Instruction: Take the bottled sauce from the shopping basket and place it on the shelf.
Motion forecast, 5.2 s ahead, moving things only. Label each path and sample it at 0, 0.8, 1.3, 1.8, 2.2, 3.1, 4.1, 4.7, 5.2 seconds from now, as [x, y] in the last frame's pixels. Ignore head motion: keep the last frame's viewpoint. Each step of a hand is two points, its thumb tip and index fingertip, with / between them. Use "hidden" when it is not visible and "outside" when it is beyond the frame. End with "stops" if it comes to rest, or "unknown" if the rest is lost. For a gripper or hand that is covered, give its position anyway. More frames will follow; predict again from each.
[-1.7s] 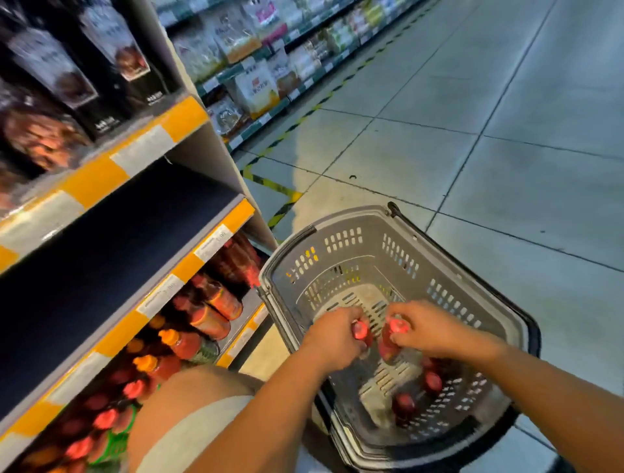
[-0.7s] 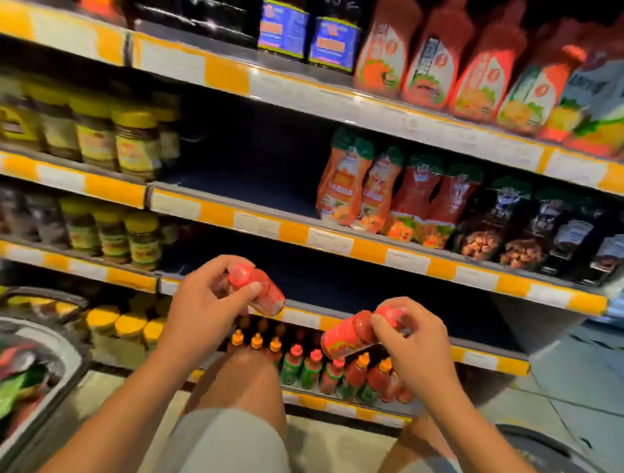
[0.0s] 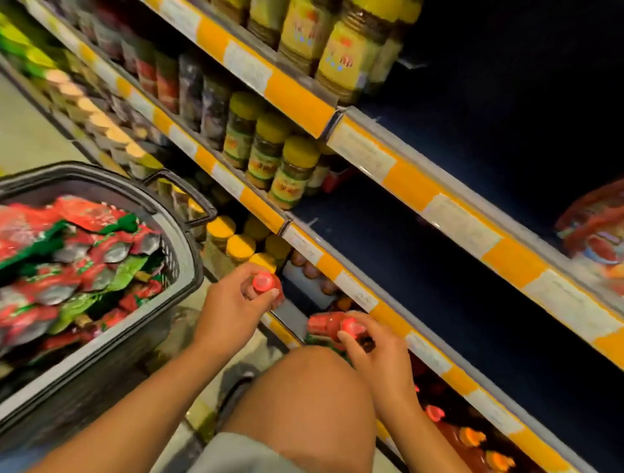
small red sauce bottle: [268, 288] [290, 275] [290, 268] [289, 263] [287, 269] stops
small red sauce bottle: [331, 326] [306, 298] [303, 290] [301, 283] stops
left hand: [277, 292]/[272, 281] [291, 278]/[285, 278] [284, 263]/[290, 267] [282, 272]/[282, 264] [301, 315]/[300, 306] outside outside outside outside
right hand: [340, 334]/[341, 313] [308, 296]/[315, 300] unknown

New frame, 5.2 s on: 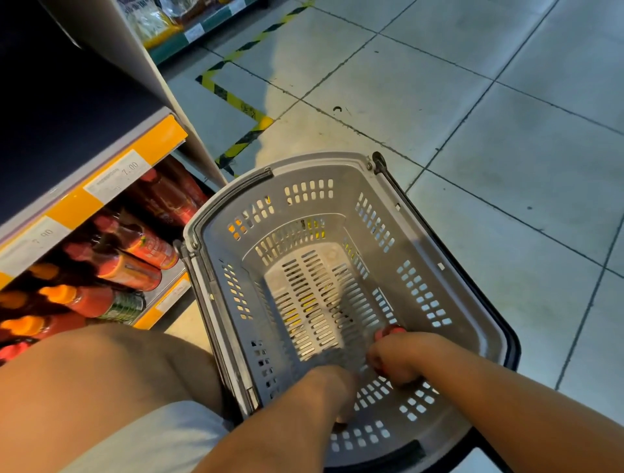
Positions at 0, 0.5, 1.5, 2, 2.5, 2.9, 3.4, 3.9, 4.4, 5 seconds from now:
small red sauce bottle: [385, 342] [366, 332] hidden outside outside outside outside outside outside hidden
left hand: [337, 413]/[348, 389] [352, 381]/[353, 369] unknown
right hand: [396, 380]/[380, 368] [365, 342]/[362, 334] unknown

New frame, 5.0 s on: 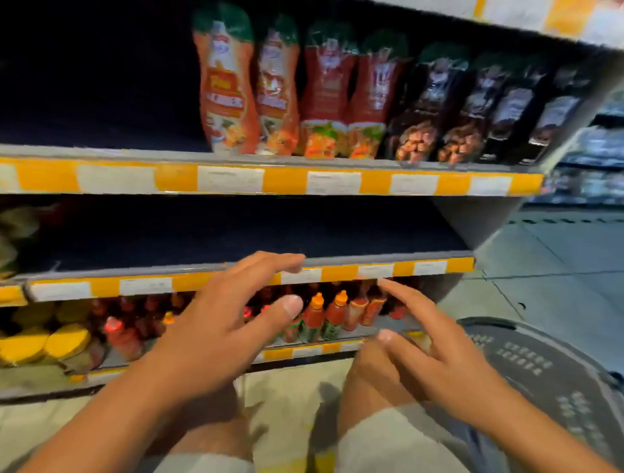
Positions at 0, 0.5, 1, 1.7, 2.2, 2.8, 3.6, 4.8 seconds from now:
small red sauce bottle: hidden outside outside outside outside [418, 283] [42, 353] [150, 330]
left hand: [295, 295]/[305, 259] outside/[602, 425] [541, 472]/[517, 447] outside/[509, 452] outside/[573, 413] [394, 326]/[389, 276] [87, 366]/[62, 346] [162, 342]/[146, 330]
right hand: [383, 332]/[382, 277] outside outside outside outside/[623, 458] [447, 281]/[440, 252] [178, 302]/[170, 256] [181, 304]/[166, 256]

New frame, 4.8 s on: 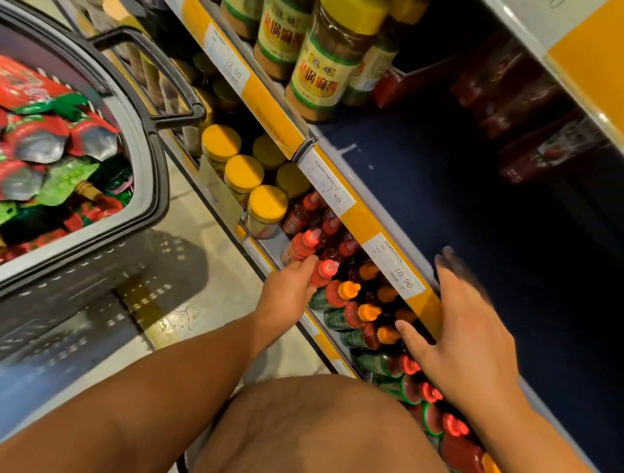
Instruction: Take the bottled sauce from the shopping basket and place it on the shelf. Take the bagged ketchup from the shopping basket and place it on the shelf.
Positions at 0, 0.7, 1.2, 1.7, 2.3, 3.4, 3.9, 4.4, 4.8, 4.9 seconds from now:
left hand: [314, 289]/[315, 263] [313, 284]/[318, 259] [274, 295]/[275, 272] outside outside outside outside outside unknown
right hand: [395, 321]/[439, 256] [395, 322]/[439, 253] [400, 327]/[436, 257] [395, 323]/[436, 263] outside outside outside outside outside outside

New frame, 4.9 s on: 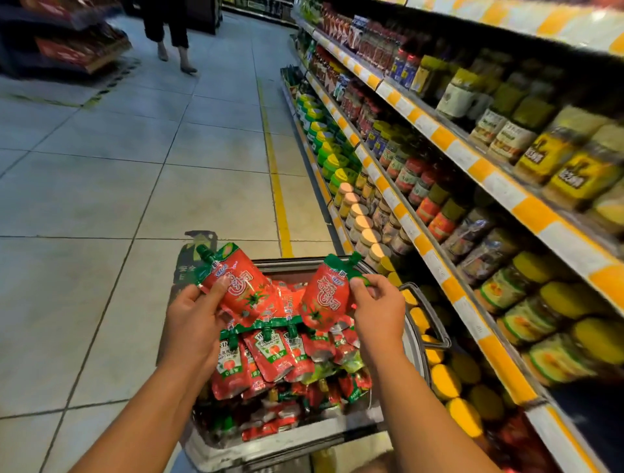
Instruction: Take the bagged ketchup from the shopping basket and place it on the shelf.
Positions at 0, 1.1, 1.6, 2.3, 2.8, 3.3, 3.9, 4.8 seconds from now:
red ketchup pouch with green spout: [239, 286] outside outside outside outside outside outside outside
red ketchup pouch with green spout: [327, 295] outside outside outside outside outside outside outside
left hand: [225, 281]/[225, 281] outside outside outside outside outside outside outside

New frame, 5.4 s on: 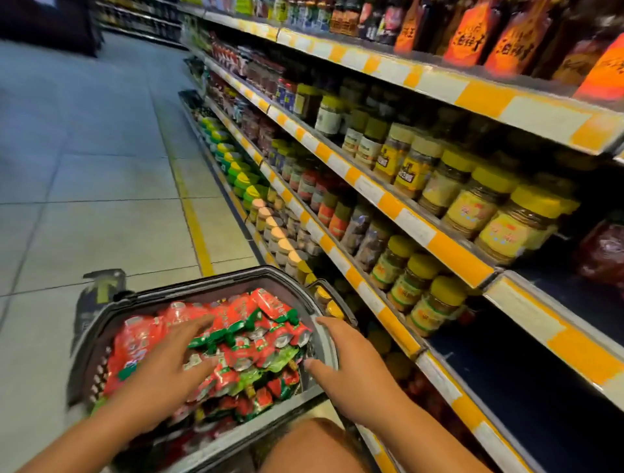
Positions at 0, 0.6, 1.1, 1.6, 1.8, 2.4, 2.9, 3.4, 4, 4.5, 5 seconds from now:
red ketchup pouch with green spout: [137, 339] [137, 339] [137, 339] [145, 345] [139, 346] [130, 354] [132, 354] [127, 321] [322, 304] [553, 290] [614, 284]
red ketchup pouch with green spout: [182, 317] [182, 317] [182, 317] [179, 323] [178, 328] [181, 325] [193, 331] [249, 293] [516, 336] outside outside
left hand: [219, 361]/[220, 316] [142, 376]/[137, 333] [163, 371]/[142, 335] [151, 382]/[144, 343] [137, 365]/[135, 345] [121, 353]/[120, 340] [128, 354]/[124, 337] [123, 326]/[114, 307] [323, 312]/[316, 283] [561, 279]/[558, 262] [605, 267]/[623, 250]
right hand: [302, 355]/[315, 308] [196, 348]/[202, 316] [165, 372]/[174, 327] [184, 365]/[173, 329] [193, 348]/[183, 333] [195, 315]/[190, 309] [193, 332]/[200, 329] [258, 291]/[261, 295] [564, 329]/[560, 320] outside outside

